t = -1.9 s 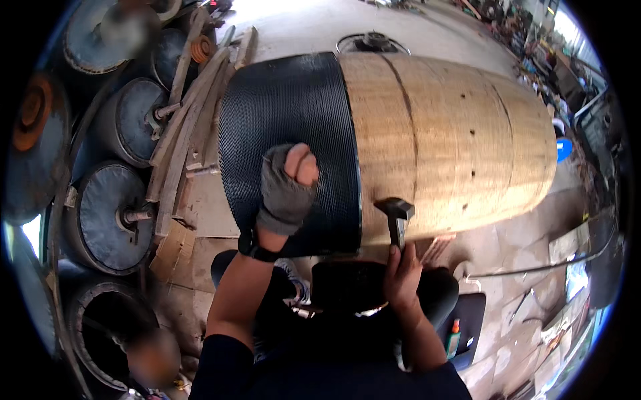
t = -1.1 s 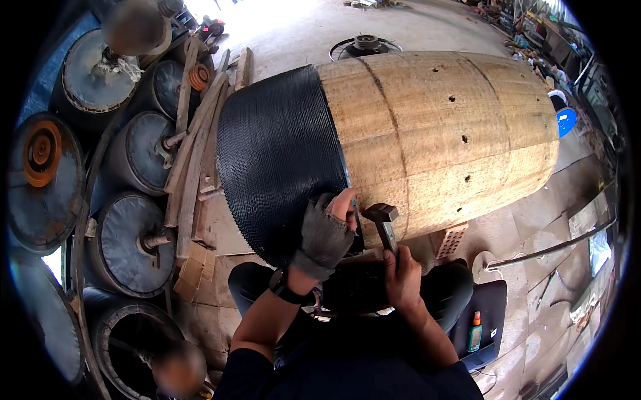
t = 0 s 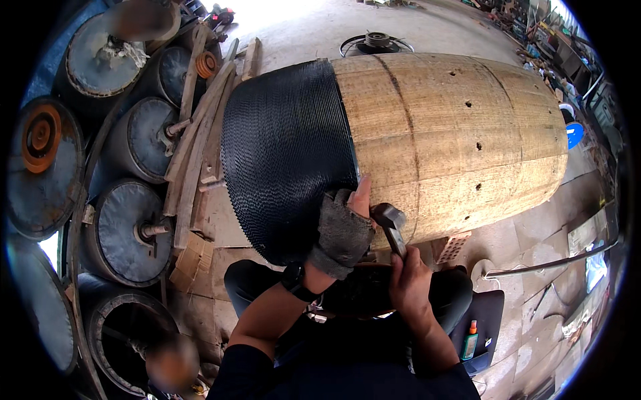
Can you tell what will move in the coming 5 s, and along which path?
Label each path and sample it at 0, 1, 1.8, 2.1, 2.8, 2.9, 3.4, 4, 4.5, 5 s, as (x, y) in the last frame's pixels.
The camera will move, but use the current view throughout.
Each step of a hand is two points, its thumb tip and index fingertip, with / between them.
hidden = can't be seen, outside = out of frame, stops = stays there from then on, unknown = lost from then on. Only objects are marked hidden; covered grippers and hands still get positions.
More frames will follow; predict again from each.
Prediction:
hammer with wooden handle: (393, 229) (434, 228) (421, 222) (428, 220) (424, 245) (403, 268) (324, 327) (386, 315) (387, 266) (404, 227)
left hand: (369, 213)/(368, 174) (369, 283)/(381, 273) (361, 318)/(366, 314) (353, 334)/(357, 326) (364, 310)/(365, 299) (367, 304)/(367, 293) (361, 314)/(361, 305) (381, 295)/(383, 301) (382, 288)/(382, 282) (371, 296)/(365, 296)
right hand: (395, 258)/(402, 249) (426, 257)/(422, 262) (417, 250)/(424, 258) (423, 247)/(431, 255) (409, 273)/(410, 276) (375, 294)/(383, 292) (309, 365)/(313, 341) (350, 344)/(365, 322) (381, 293)/(380, 288) (398, 255)/(402, 257)

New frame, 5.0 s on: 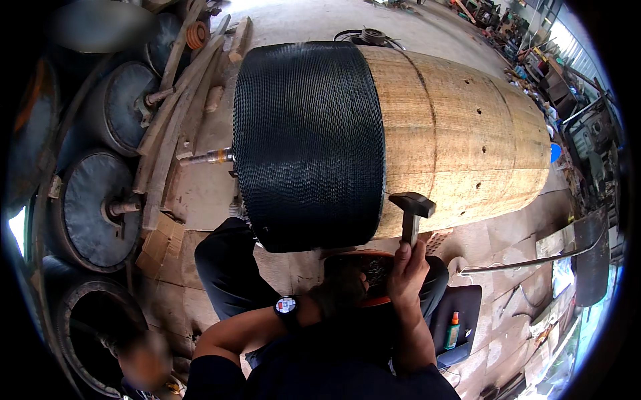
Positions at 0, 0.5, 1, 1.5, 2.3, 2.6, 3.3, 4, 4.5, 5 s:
hammer with wooden handle: (411, 218) (452, 243) (415, 228) (444, 237) (402, 218) (405, 223) (416, 209) (407, 205) (410, 199) (444, 224)
left hand: (366, 286)/(359, 286) (371, 275)/(372, 269) (336, 162)/(350, 147) (333, 154)/(348, 137) (338, 144)/(354, 122) (373, 195)/(385, 165) (389, 188)/(388, 151) (376, 280)/(377, 265) (377, 288)/(376, 283) (344, 184)/(357, 167)
right hand: (405, 245)/(406, 247) (415, 252)/(417, 251) (407, 253)/(406, 256) (414, 248)/(418, 248) (398, 241)/(408, 237) (402, 248)/(413, 237) (413, 238)/(416, 229) (407, 234)/(409, 232) (409, 225)/(409, 233) (427, 242)/(418, 246)

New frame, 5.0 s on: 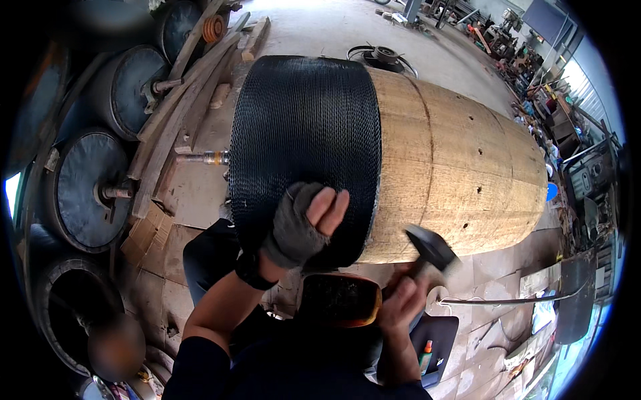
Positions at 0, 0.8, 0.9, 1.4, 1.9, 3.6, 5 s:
hammer with wooden handle: (427, 258) (396, 229) (406, 241) (393, 235) (391, 245) (410, 250) (438, 285)
left hand: (332, 208)/(347, 194) (322, 187)/(341, 169) (325, 183)/(344, 166) (321, 172)/(342, 151) (369, 226)/(380, 196) (351, 312)/(350, 303) (344, 237)/(347, 234)
right hand: (407, 275)/(398, 277) (393, 255)/(395, 258) (395, 266)/(398, 262) (387, 261)/(393, 256) (386, 271)/(388, 275) (396, 272)/(396, 273) (398, 276)/(398, 279)

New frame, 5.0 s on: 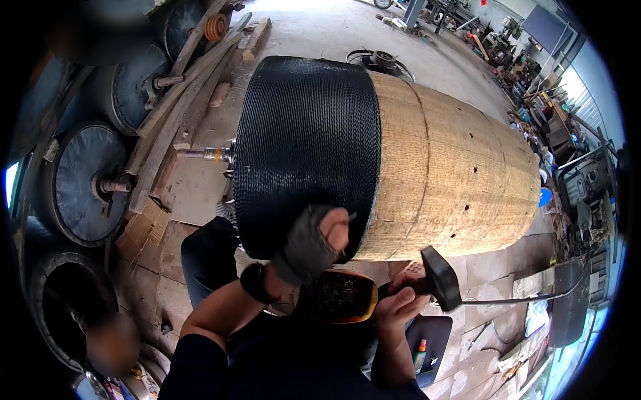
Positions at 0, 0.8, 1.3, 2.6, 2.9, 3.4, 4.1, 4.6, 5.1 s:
hammer with wooden handle: (433, 281) (398, 235) (388, 234) (393, 243) (413, 261) (397, 242) (394, 242) (442, 287) (391, 241)
left hand: (343, 232)/(345, 229) (326, 179)/(344, 165) (321, 165)/(339, 149) (371, 221)/(377, 186) (358, 264)/(368, 237) (345, 307)/(340, 304) (346, 253)/(358, 238) (330, 199)/(347, 188) (327, 190)/(341, 180)
right hand: (394, 272)/(394, 274) (389, 265)/(393, 263) (384, 262)/(387, 264) (384, 266)/(388, 268) (391, 271)/(393, 270) (393, 272)/(387, 272) (388, 270)/(387, 272) (399, 278)/(396, 280) (387, 266)/(389, 265)

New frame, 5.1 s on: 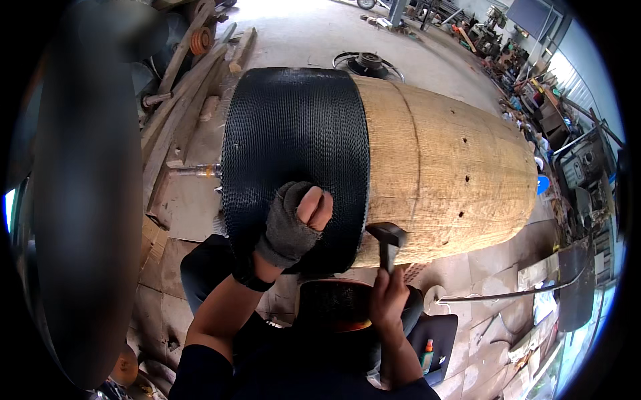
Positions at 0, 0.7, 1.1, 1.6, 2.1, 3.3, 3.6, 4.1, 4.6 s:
hammer with wooden handle: (388, 244) (381, 246) (381, 247) (401, 252) (383, 240) (388, 240) (406, 260) (382, 247) (386, 244)
left hand: (318, 200)/(330, 190) (348, 236)/(363, 217) (367, 232)/(367, 202) (361, 249)/(366, 221) (345, 310)/(341, 307) (321, 198)/(337, 186) (309, 181)/(328, 165) (353, 239)/(366, 213) (362, 231)/(366, 198)

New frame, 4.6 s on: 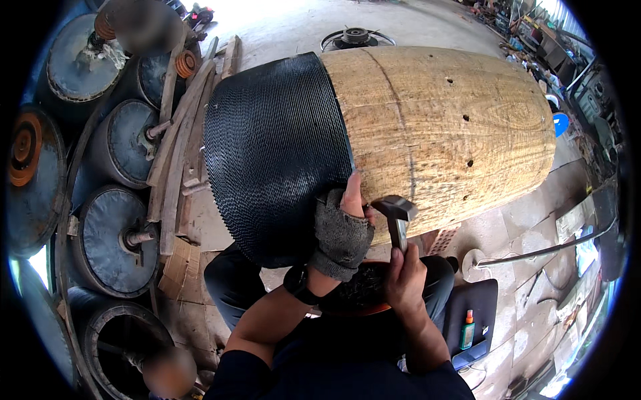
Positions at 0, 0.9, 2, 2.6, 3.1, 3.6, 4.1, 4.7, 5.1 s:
hammer with wooden handle: (397, 219) (422, 227) (414, 220) (395, 223) (393, 222) (392, 219) (432, 244) (412, 222) (449, 248)
large wooden drum partly wrapped in black toothed strip: (377, 150) (377, 150) (372, 134) (378, 148) stops
left hand: (366, 210)/(356, 174) (377, 287)/(373, 288) (311, 181)/(313, 165) (353, 215)/(363, 188) (365, 211)/(369, 173) (367, 207)/(361, 172) (375, 301)/(373, 285) (379, 291)/(372, 292) (377, 294)/(376, 287)
right hand: (392, 253)/(400, 254) (415, 257)/(410, 259) (399, 248)/(405, 244) (394, 252)/(398, 253) (394, 254)/(398, 252) (398, 248)/(402, 248) (403, 260)/(409, 254) (405, 253)/(408, 249) (408, 258)/(410, 261)

